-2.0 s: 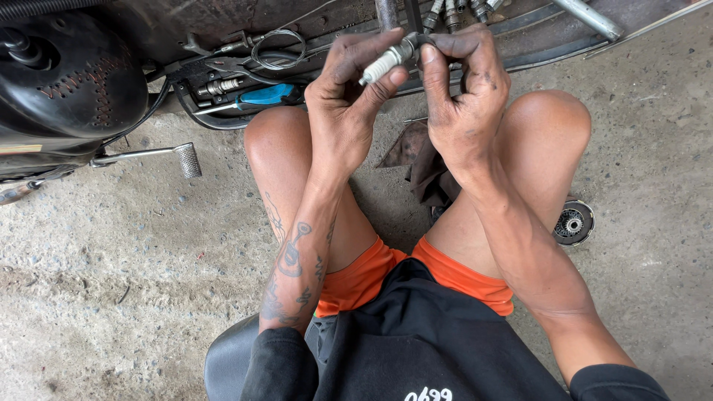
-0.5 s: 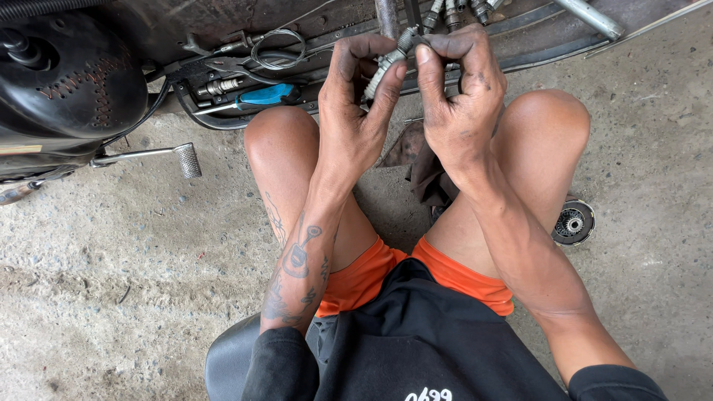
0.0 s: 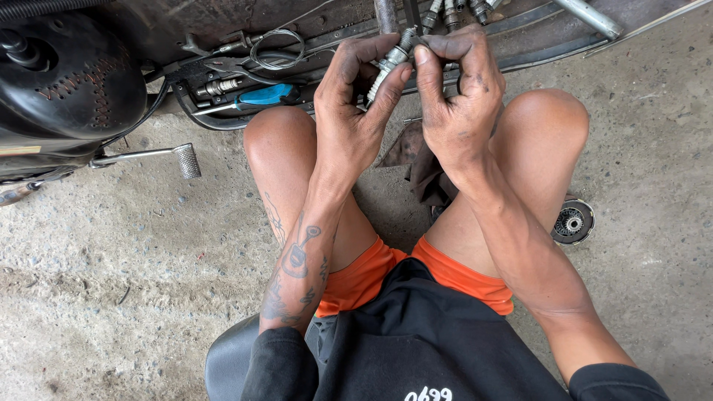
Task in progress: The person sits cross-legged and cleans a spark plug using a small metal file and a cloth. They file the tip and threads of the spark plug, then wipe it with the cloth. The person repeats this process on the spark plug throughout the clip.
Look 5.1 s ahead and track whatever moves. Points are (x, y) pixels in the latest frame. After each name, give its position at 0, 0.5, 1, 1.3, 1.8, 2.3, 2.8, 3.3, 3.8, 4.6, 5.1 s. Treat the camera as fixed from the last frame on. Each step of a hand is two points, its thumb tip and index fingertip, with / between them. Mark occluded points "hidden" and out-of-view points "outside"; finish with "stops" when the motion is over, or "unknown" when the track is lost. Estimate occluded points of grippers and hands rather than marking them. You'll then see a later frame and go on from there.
spark plug with white insulator: (391, 61) (387, 62) (394, 60) (381, 53) (370, 69) (378, 65) (413, 54) (421, 48) (416, 52) (409, 58) (395, 61)
small flat gray file piece: (420, 41) (416, 45) (411, 46) (419, 39) (412, 49) (418, 51) (454, 47) (459, 51) (436, 51) (442, 41) (476, 69)
left hand: (405, 71)/(396, 42) (397, 70)/(392, 39) (395, 75)/(395, 41) (389, 64)/(378, 27) (405, 67)/(398, 48) (403, 50)/(402, 62) (446, 39)/(443, 58) (452, 31)/(444, 60) (402, 40)/(428, 47) (420, 54)/(421, 64) (409, 56)/(417, 48)
right hand: (424, 48)/(432, 52) (421, 51)/(426, 54) (417, 52)/(418, 56) (424, 47)/(430, 45) (420, 50)/(422, 51) (420, 65)/(426, 76) (447, 61)/(453, 72) (456, 64)/(458, 76) (437, 60)/(446, 72) (444, 50)/(446, 54) (482, 68)/(479, 70)

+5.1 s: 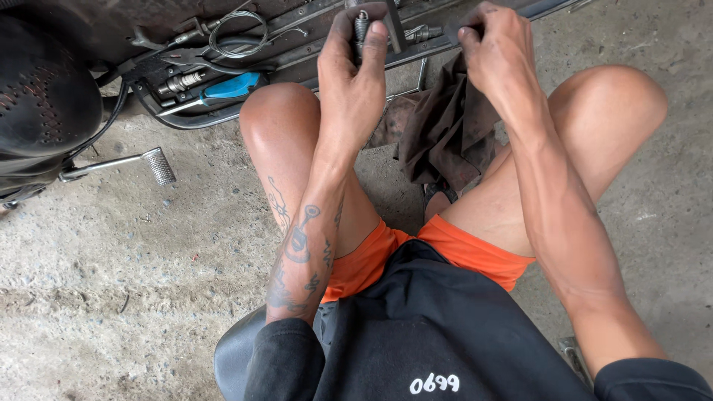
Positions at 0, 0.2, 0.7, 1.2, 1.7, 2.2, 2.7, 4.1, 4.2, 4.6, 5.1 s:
spark plug with white insulator: (361, 32) (365, 37) (407, 34) (476, 50) (506, 95) (489, 124) (498, 116) (489, 115) (486, 111) (489, 109) (493, 110)
dark brown cloth rag: (443, 128) (443, 128) (443, 128) (480, 114) (606, 119) (527, 140) (519, 135) (530, 117) (536, 117) (544, 120) (543, 116)
left hand: (376, 25)/(384, 15) (380, 35)/(388, 17) (415, 44)/(415, 42) (477, 65)/(477, 51) (510, 106)/(521, 85) (478, 139)/(525, 92) (469, 128)/(505, 98) (483, 123)/(483, 109) (471, 122)/(484, 102) (486, 123)/(490, 100) (492, 119)/(491, 101)
right hand: (462, 29)/(459, 32) (460, 32)/(466, 36) (488, 42)/(501, 41) (465, 130)/(477, 150) (552, 116)/(544, 105) (503, 113)/(501, 118) (512, 105)/(506, 121) (506, 105)/(502, 113) (505, 106)/(511, 101) (502, 111)/(502, 106) (512, 111)/(509, 106)

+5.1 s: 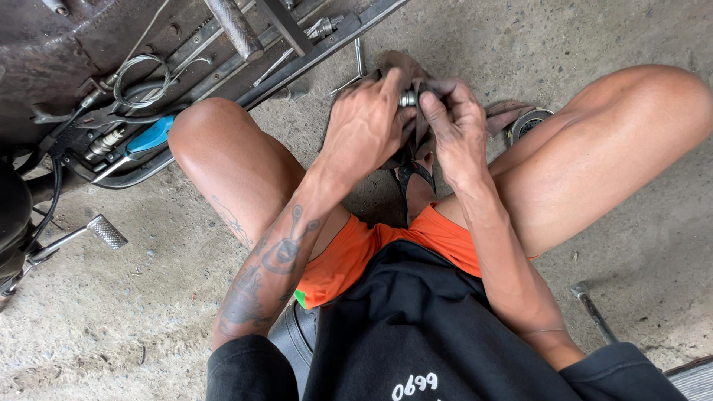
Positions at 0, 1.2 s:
left hand: (409, 107)/(399, 91) (404, 116)/(387, 111)
right hand: (424, 95)/(423, 89) (416, 105)/(413, 108)

